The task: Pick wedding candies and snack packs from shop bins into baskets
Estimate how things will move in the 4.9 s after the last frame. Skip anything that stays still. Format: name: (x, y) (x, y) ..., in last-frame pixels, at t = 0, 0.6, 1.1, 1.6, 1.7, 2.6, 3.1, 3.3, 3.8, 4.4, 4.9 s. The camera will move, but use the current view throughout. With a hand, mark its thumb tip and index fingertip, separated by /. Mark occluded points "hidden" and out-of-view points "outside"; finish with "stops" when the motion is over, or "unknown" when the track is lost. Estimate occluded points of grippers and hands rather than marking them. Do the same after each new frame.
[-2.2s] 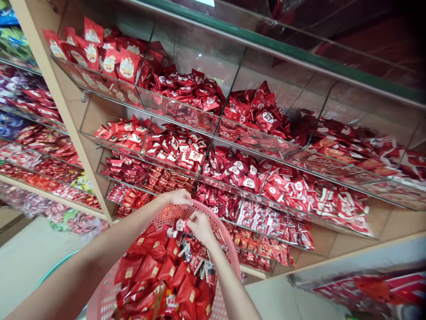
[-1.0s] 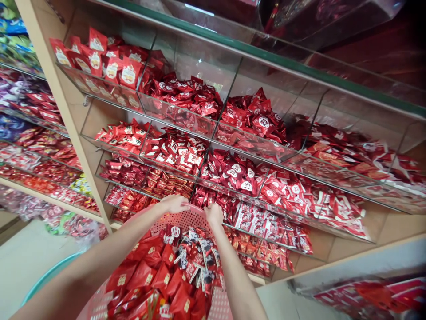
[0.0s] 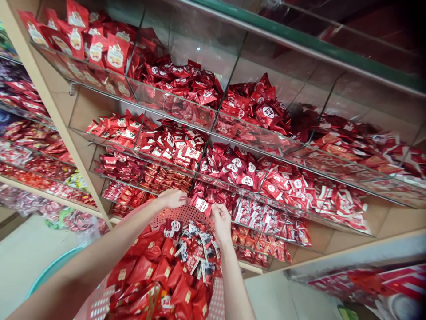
dark red candy packet with white label: (175, 226) (168, 235) stops
dark red candy packet with white label: (196, 207) (177, 222) (177, 223) (178, 221) (177, 221) (178, 221) (178, 220) (178, 221) (177, 222) (177, 223) (176, 226)
dark red candy packet with white label: hidden hidden hidden hidden hidden hidden hidden (213, 207) (201, 208) (187, 215) (178, 218)

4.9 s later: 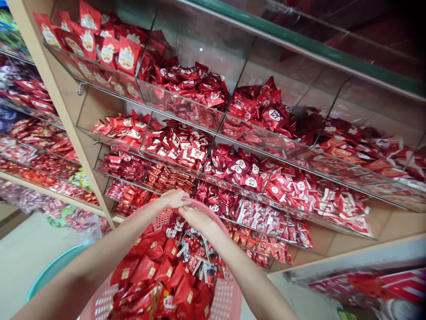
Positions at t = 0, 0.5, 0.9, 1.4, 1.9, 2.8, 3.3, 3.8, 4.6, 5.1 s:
dark red candy packet with white label: hidden hidden hidden hidden (215, 203) (204, 214) (185, 219) stops
right hand: (187, 213)/(180, 215) (186, 216)/(177, 213) (212, 204)/(214, 199) (215, 203)/(212, 203) (222, 197)/(219, 199) (214, 214)/(216, 218) (183, 223)/(184, 224) (177, 228)/(177, 231) (202, 214)/(200, 215) (222, 211)/(220, 218)

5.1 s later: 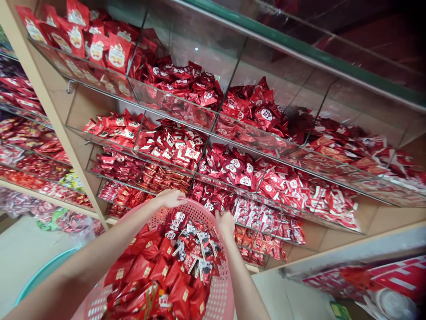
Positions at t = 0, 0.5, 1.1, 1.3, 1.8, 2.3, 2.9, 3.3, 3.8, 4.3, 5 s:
dark red candy packet with white label: hidden hidden (210, 196) (208, 205) (192, 219) (180, 220) stops
right hand: (218, 210)/(216, 217) (216, 213)/(213, 219) (220, 201)/(217, 202) (218, 201)/(214, 202) (195, 202)/(195, 207) (180, 206)/(182, 210) (166, 220)/(166, 222) (190, 202)/(187, 202) (200, 192)/(200, 186) (212, 189)/(208, 189) (210, 209)/(210, 213)

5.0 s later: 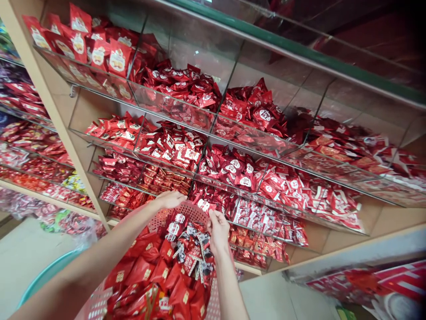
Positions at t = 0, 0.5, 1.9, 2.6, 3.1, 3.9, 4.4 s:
dark red candy packet with white label: (204, 205) (191, 215) (183, 222) stops
dark red candy packet with white label: hidden hidden hidden hidden (206, 198) (205, 210) (197, 215)
right hand: (211, 210)/(210, 214) (199, 216)/(199, 221) (205, 199)/(200, 197) (205, 199)/(202, 200) (212, 199)/(212, 201) (209, 206)/(210, 207) (196, 210)/(197, 208)

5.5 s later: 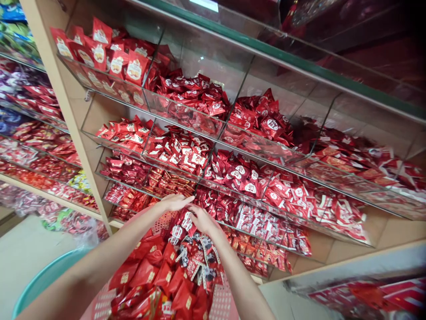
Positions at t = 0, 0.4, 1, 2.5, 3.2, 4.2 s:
right hand: (190, 215)/(184, 211) (200, 206)/(194, 202) (200, 191)/(199, 191) (180, 220)/(174, 221) (173, 220)/(166, 221) (230, 200)/(231, 197)

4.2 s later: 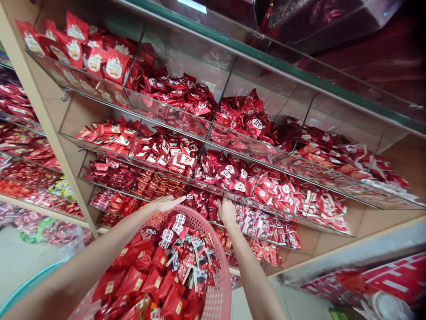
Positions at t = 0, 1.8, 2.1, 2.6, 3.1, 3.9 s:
right hand: (221, 199)/(222, 197) (217, 202)/(223, 200) (216, 202)/(223, 197) (206, 209)/(208, 204) (209, 217)/(207, 203) (201, 207)/(200, 206)

